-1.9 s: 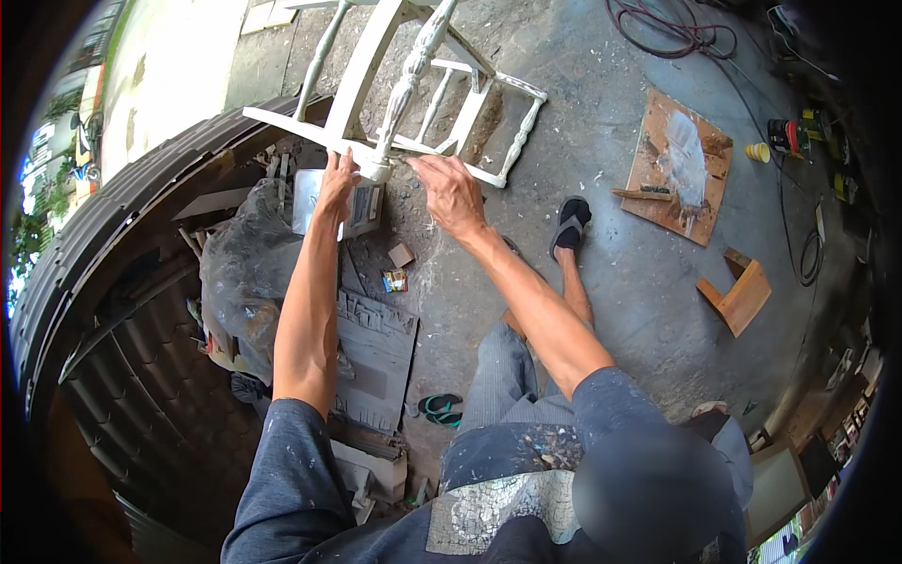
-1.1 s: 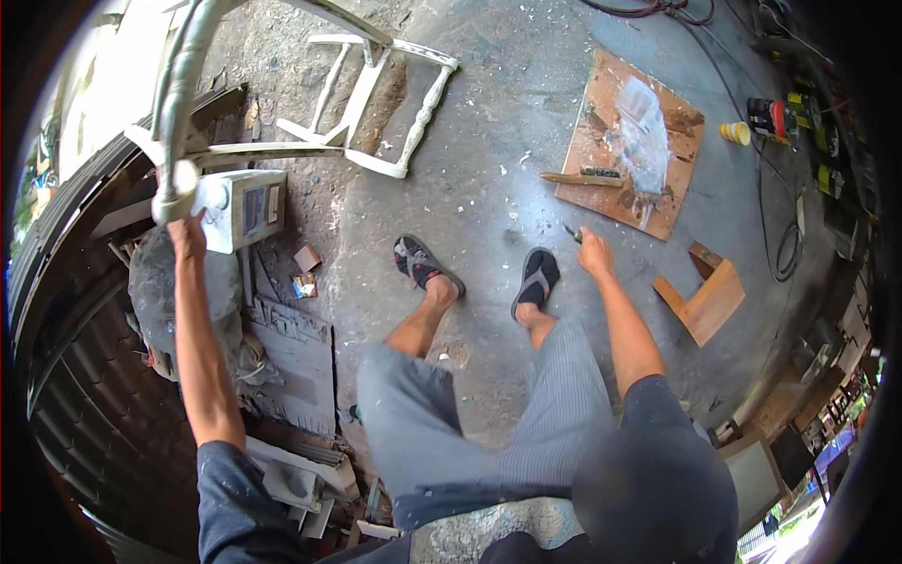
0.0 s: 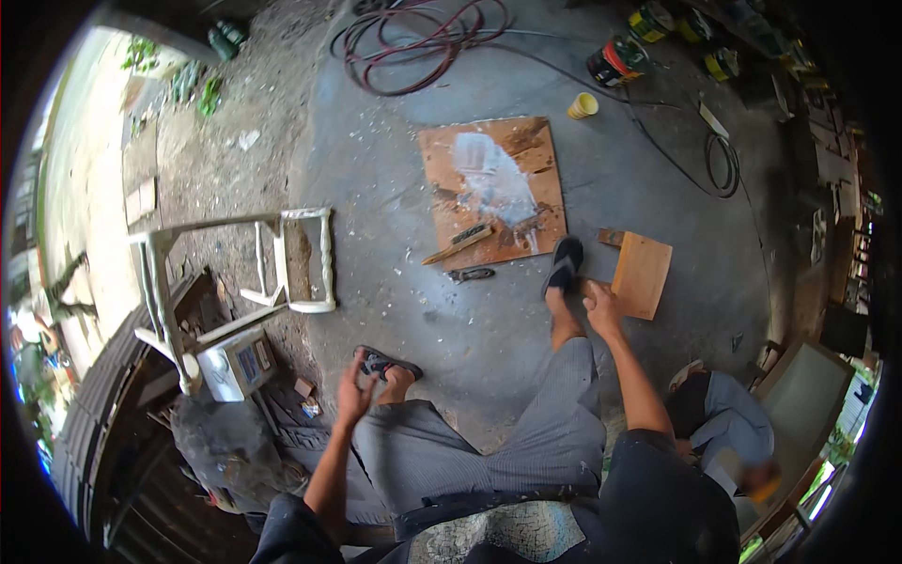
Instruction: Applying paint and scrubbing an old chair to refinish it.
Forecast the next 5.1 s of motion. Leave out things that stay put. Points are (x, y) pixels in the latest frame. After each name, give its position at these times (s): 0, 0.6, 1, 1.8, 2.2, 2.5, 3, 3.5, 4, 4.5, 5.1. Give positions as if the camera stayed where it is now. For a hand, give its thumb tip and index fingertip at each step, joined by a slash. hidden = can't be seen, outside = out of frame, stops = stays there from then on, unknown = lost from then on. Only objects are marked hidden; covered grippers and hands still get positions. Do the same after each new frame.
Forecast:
yellow striped paper cup: (582, 106) (582, 106) (578, 105) (527, 156) (346, 287) (263, 374) (258, 385) (288, 379) (298, 378) (287, 344) (260, 464)
green-handled paintbrush: hidden (628, 54) (624, 54) (546, 146) (375, 251) (279, 341) (278, 354) (287, 380) (316, 385) (299, 363) (285, 467)
wooden wire brush: (459, 245) (459, 245) (459, 245) (459, 245) (459, 245) (459, 245) (459, 245) (459, 245) (459, 245) (459, 245) (205, 278)
left hand: (371, 377)/(356, 350) (566, 148)/(541, 117) (576, 124)/(559, 104) (528, 182)/(505, 147) (387, 286)/(345, 264) (309, 357)/(268, 346) (309, 367)/(270, 358) (338, 364)/(295, 348) (342, 359)/(316, 346) (331, 336)/(294, 331) (307, 433)/(276, 430)
right hand: (584, 299)/(589, 277) (625, 87)/(626, 64) (622, 64)/(618, 52) (551, 148)/(550, 143) (396, 218)/(401, 212) (287, 310)/(294, 299) (291, 318)/(301, 312) (312, 364)/(315, 351) (351, 383)/(325, 366) (468, 232)/(475, 242) (232, 298)/(226, 273)

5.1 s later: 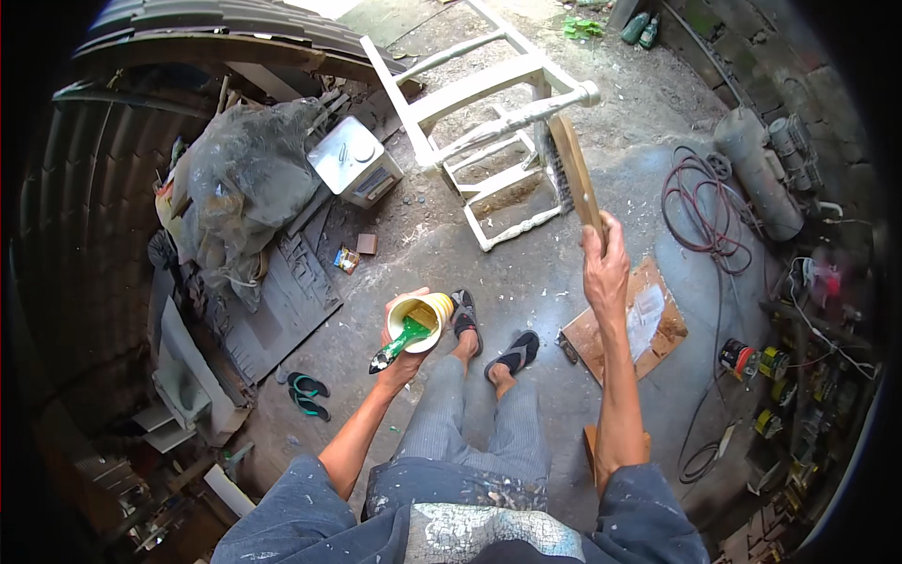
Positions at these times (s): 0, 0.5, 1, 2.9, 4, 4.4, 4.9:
yellow striped paper cup: (419, 320) (366, 318) (360, 315) (384, 307) (530, 305) (521, 267) (479, 228)
green-handled paintbrush: (404, 336) (356, 336) (350, 333) (374, 323) (510, 307) (500, 269) (486, 214)
wooden wire brush: (578, 176) (580, 96) (532, 147) (426, 168) (478, 215) (434, 209) (394, 196)
left hand: (444, 332)/(421, 296) (396, 325)/(366, 294) (387, 328)/(360, 296) (410, 323)/(383, 282) (532, 342)/(534, 274) (529, 315)/(519, 249) (508, 250)/(480, 197)
right hand: (591, 227)/(599, 207) (596, 127)/(603, 100) (540, 149)/(537, 154) (495, 209)/(470, 170) (539, 248)/(536, 229) (538, 238)/(527, 235) (471, 218)/(482, 201)

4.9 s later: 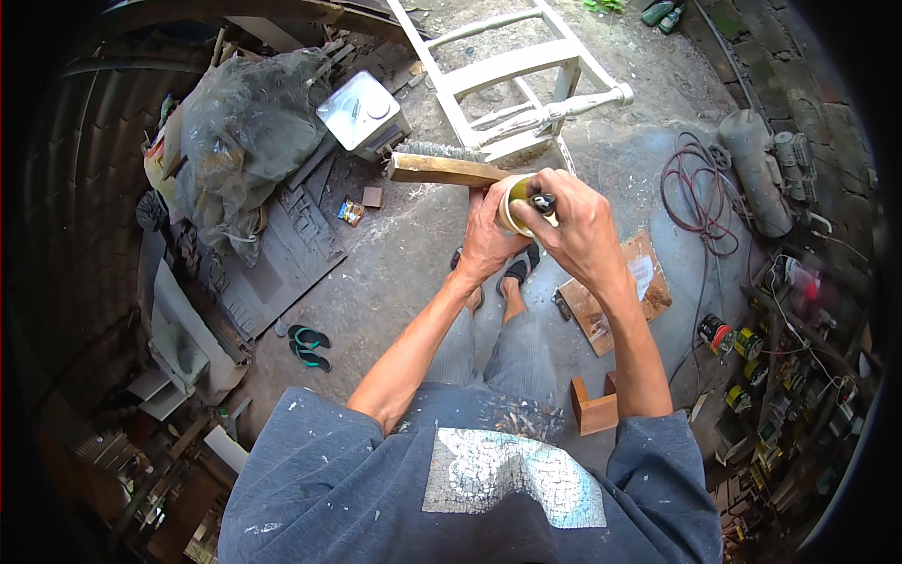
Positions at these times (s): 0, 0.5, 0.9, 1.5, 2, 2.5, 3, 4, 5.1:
yellow striped paper cup: (519, 204) (543, 169) (542, 159) (522, 177) (501, 184) (507, 190) (512, 196) (511, 208) (501, 196)
green-handled paintbrush: (540, 203) (623, 165) (651, 163) (626, 119) (622, 125) (609, 114) (616, 114) (631, 128) (636, 148)
wooden wire brush: (447, 171) (449, 155) (445, 150) (420, 162) (400, 172) (411, 175) (415, 179) (419, 189) (403, 195)
left hand: (541, 227)/(525, 179) (555, 189)/(530, 144) (552, 182)/(527, 134) (532, 199)/(508, 151) (513, 202)/(488, 159) (520, 209)/(497, 164) (525, 212)/(503, 169) (525, 224)/(502, 181) (512, 217)/(481, 172)
right hand: (527, 205)/(537, 190) (670, 153)/(654, 156) (701, 164)/(683, 163) (624, 135)/(627, 125) (624, 141)/(623, 131) (593, 151)/(596, 134) (617, 146)/(611, 133) (626, 150)/(630, 145) (671, 163)/(660, 151)

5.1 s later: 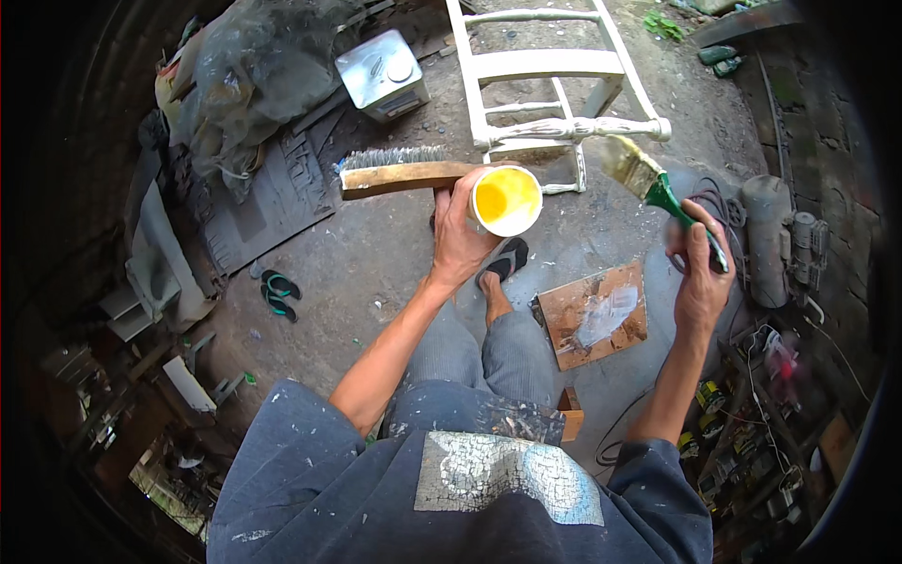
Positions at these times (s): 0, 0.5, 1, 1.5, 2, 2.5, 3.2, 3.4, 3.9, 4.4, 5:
yellow striped paper cup: (506, 200) (515, 202) (498, 186) (481, 179) (443, 197) (447, 200) (447, 201) (446, 204) (446, 202) (449, 209) (423, 211)
green-handled paintbrush: (662, 195) (521, 218) (586, 202) (611, 161) (547, 160) (572, 150) (593, 114) (605, 116) (594, 163) (584, 145) (512, 178)
wooden wire brush: (403, 175) (428, 177) (407, 169) (392, 170) (358, 196) (362, 197) (361, 198) (362, 200) (360, 198) (364, 205) (342, 216)
left hand: (511, 224)/(491, 171) (519, 224)/(504, 175) (509, 207)/(485, 159) (486, 203)/(465, 158) (461, 219)/(430, 182) (459, 221)/(431, 184) (461, 228)/(432, 186) (464, 226)/(435, 188) (462, 227)/(433, 186) (465, 230)/(433, 195) (443, 232)/(409, 196)
right hand: (694, 222)/(686, 205) (514, 216)/(520, 204) (637, 204)/(612, 195) (628, 180)/(628, 169) (539, 186)/(545, 171) (570, 185)/(573, 166) (607, 110)/(611, 109) (621, 127)/(621, 124) (630, 181)/(611, 175) (602, 154)/(591, 155) (515, 207)/(520, 191)

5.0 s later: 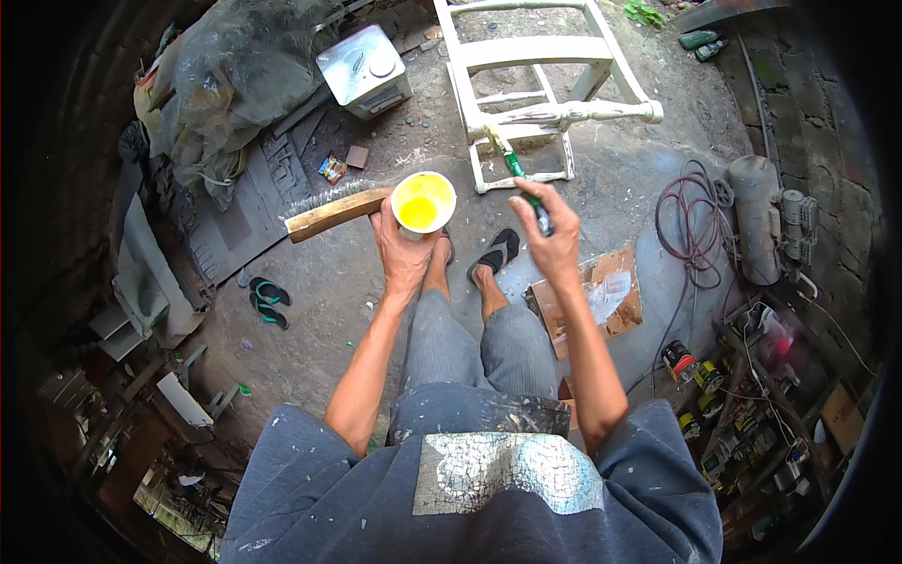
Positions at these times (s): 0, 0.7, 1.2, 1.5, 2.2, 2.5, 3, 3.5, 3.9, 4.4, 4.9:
yellow striped paper cup: (423, 203) (481, 192) (488, 185) (481, 163) (452, 195) (439, 201) (434, 207) (437, 209) (432, 211) (425, 210) (413, 215)
green-handled paintbrush: (514, 166) (512, 195) (551, 187) (583, 180) (528, 146) (524, 125) (534, 122) (504, 80) (513, 145) (534, 167) (532, 162)
wooden wire brush: (338, 211) (392, 176) (398, 174) (388, 158) (366, 195) (356, 201) (353, 204) (355, 207) (351, 211) (343, 211) (334, 219)
left hand: (444, 224)/(407, 189) (487, 210)/(464, 166) (500, 206)/(474, 160) (491, 186)/(464, 142) (463, 220)/(434, 178) (454, 224)/(424, 184) (449, 230)/(418, 191) (453, 231)/(422, 191) (447, 232)/(415, 195) (444, 230)/(411, 194) (432, 233)/(399, 201)
right hand: (519, 195)/(522, 180) (534, 201)/(530, 195) (604, 166)/(575, 179) (636, 179)/(603, 178) (543, 159)/(540, 150) (531, 156)/(534, 141) (544, 142)/(542, 135) (491, 54)/(511, 70) (513, 175)/(516, 154) (578, 183)/(545, 173) (565, 169)/(541, 166)

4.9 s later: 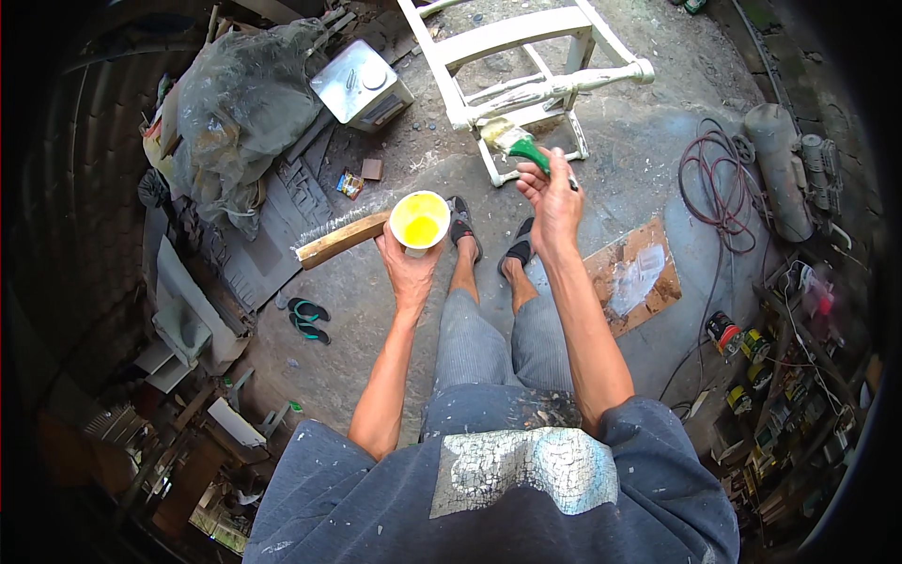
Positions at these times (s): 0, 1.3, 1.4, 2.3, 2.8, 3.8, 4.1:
yellow striped paper cup: (420, 221) (414, 229) (413, 227) (402, 225) (396, 223) (412, 222) (429, 226)
green-handled paintbrush: (524, 148) (510, 143) (520, 112) (490, 145) (494, 148) (502, 182) (588, 211)
wooden wire brush: (344, 238) (339, 245) (339, 244) (329, 242) (323, 240) (336, 237) (351, 235)
right hand: (559, 149)/(535, 150) (519, 170)/(517, 158) (527, 126)/(523, 124) (496, 169)/(493, 159) (514, 162)/(505, 158) (517, 203)/(511, 195) (601, 229)/(593, 222)

